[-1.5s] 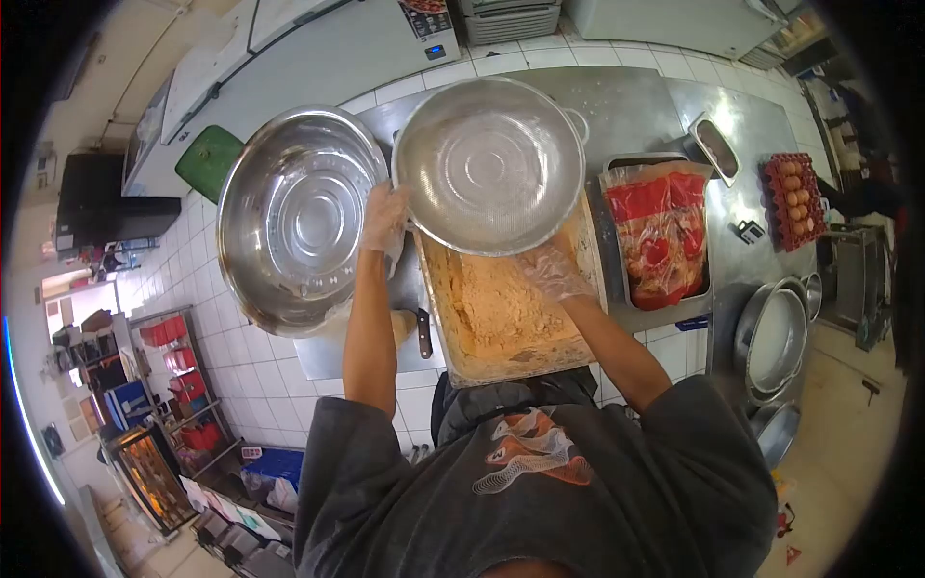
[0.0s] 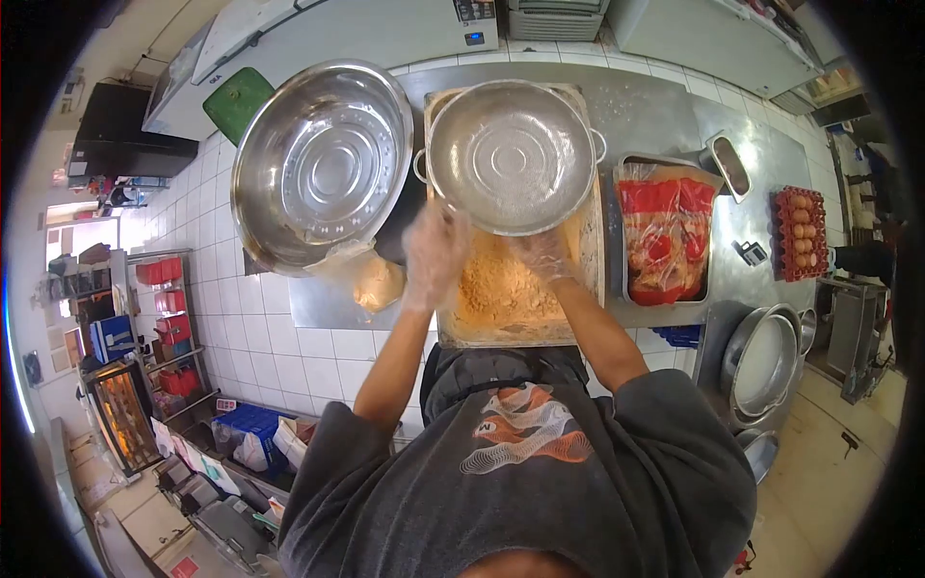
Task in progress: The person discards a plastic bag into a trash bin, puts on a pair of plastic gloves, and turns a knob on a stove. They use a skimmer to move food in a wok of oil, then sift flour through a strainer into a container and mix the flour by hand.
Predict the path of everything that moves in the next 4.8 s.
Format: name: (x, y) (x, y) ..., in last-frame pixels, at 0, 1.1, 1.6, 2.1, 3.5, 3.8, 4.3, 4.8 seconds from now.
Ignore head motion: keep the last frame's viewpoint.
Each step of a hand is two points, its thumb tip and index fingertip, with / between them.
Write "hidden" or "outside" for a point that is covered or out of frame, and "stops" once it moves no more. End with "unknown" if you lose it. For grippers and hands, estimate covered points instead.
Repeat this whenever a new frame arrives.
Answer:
orange seasoned flour: (503, 285) (520, 302) (516, 276) (512, 167) (513, 166) (513, 166) (513, 166) (523, 162)
left hand: (463, 214)/(454, 207) (529, 277)/(513, 284) (498, 252)/(509, 247) (509, 217)/(496, 192) (511, 282)/(484, 282) (518, 288)/(503, 293) (513, 275)/(521, 279) (486, 156)/(505, 159)
right hand: (507, 234)/(511, 209) (534, 265)/(540, 276) (532, 235)/(511, 242) (548, 164)/(534, 166) (530, 290)/(545, 288) (527, 274)/(538, 282) (528, 264)/(508, 270) (551, 158)/(527, 157)

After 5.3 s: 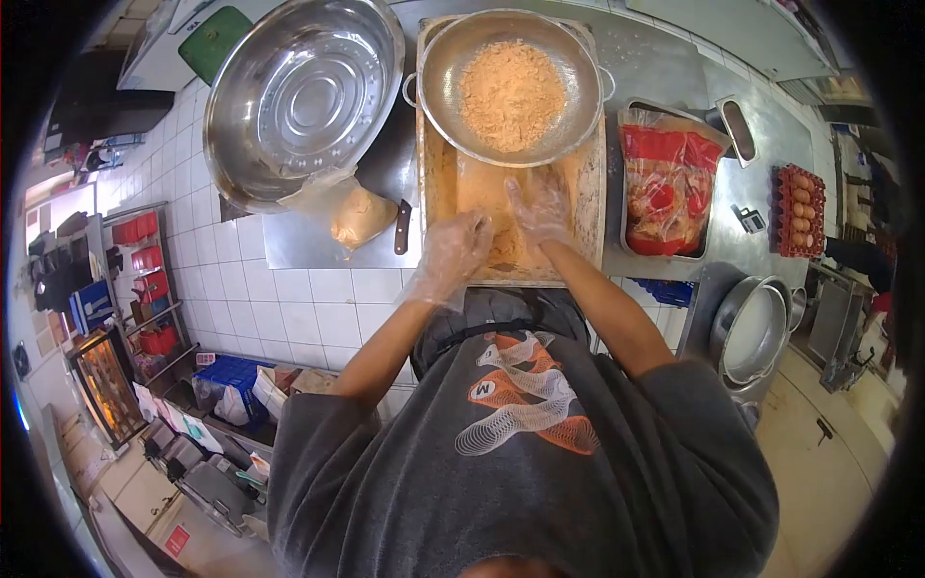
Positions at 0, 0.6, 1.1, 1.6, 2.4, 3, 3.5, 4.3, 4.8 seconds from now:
left hand: (486, 226)/(482, 225) (425, 241)/(420, 238) (431, 241)/(427, 236) (432, 241)/(427, 238) (411, 245)/(410, 240) (417, 240)/(414, 238) (484, 228)/(479, 205) (514, 232)/(509, 214) (492, 246)/(484, 243)
right hand: (513, 184)/(535, 161) (470, 250)/(446, 227) (471, 262)/(473, 257) (504, 230)/(494, 214) (454, 240)/(449, 233) (470, 266)/(464, 258) (558, 129)/(544, 128) (538, 239)/(544, 238) (510, 228)/(517, 238)

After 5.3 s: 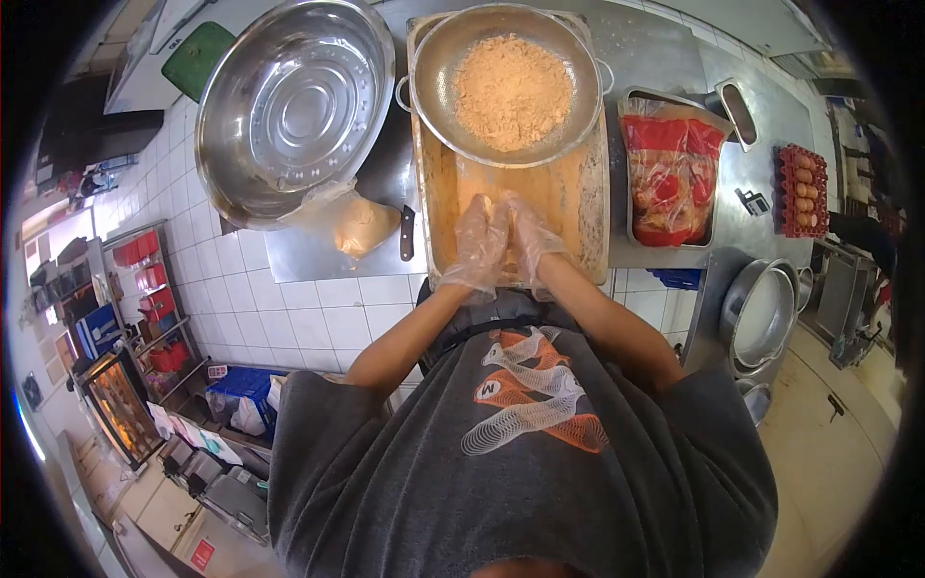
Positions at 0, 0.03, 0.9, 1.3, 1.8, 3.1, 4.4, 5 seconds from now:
left hand: (507, 205)/(494, 213) (507, 199)/(493, 207) (436, 248)/(434, 241) stops
right hand: (511, 197)/(501, 210) (513, 190)/(501, 201) (491, 218)/(504, 173) (458, 240)/(451, 197) (458, 249)/(451, 237) (516, 136)/(520, 123) (458, 245)/(441, 242) (525, 145)/(502, 144)

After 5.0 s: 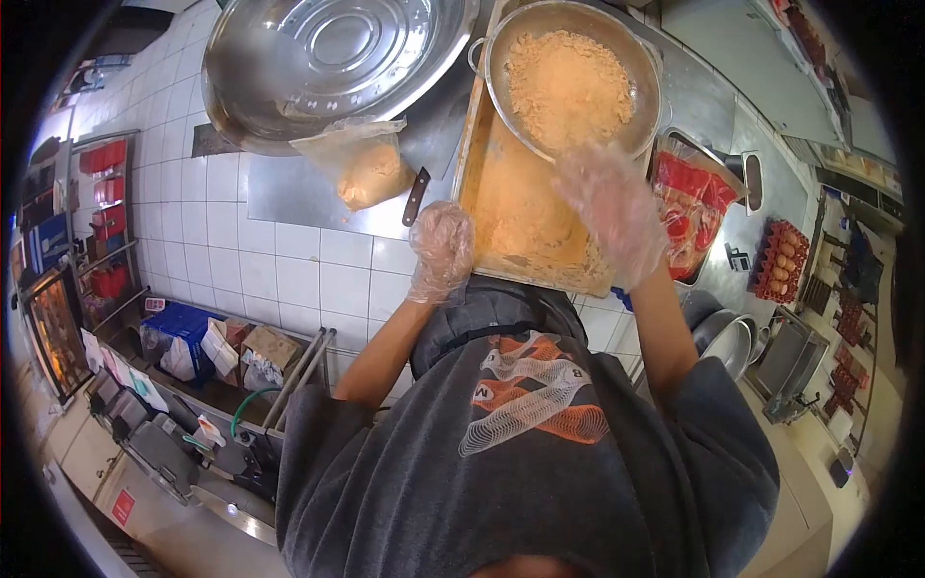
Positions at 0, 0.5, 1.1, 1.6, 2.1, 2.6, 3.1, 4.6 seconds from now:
right hand: (621, 157)/(592, 145) (527, 230)/(533, 235) (457, 209)/(444, 215) (602, 125)/(579, 118) (497, 209)/(497, 212) (465, 201)/(472, 202) (455, 233)/(451, 223) (526, 192)/(531, 192)

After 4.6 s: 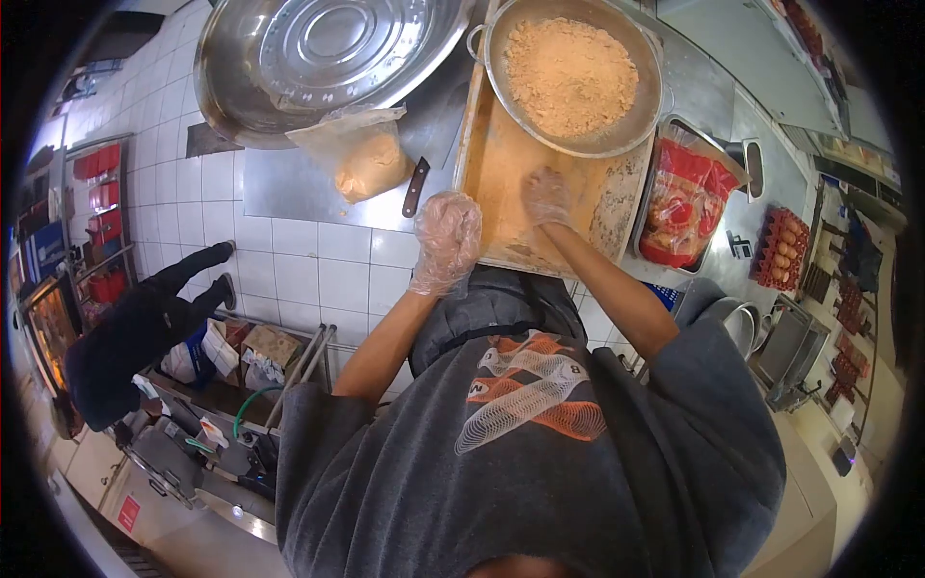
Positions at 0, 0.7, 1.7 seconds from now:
right hand: (528, 181)/(533, 180) (485, 214)/(487, 207) (462, 214)/(459, 211)

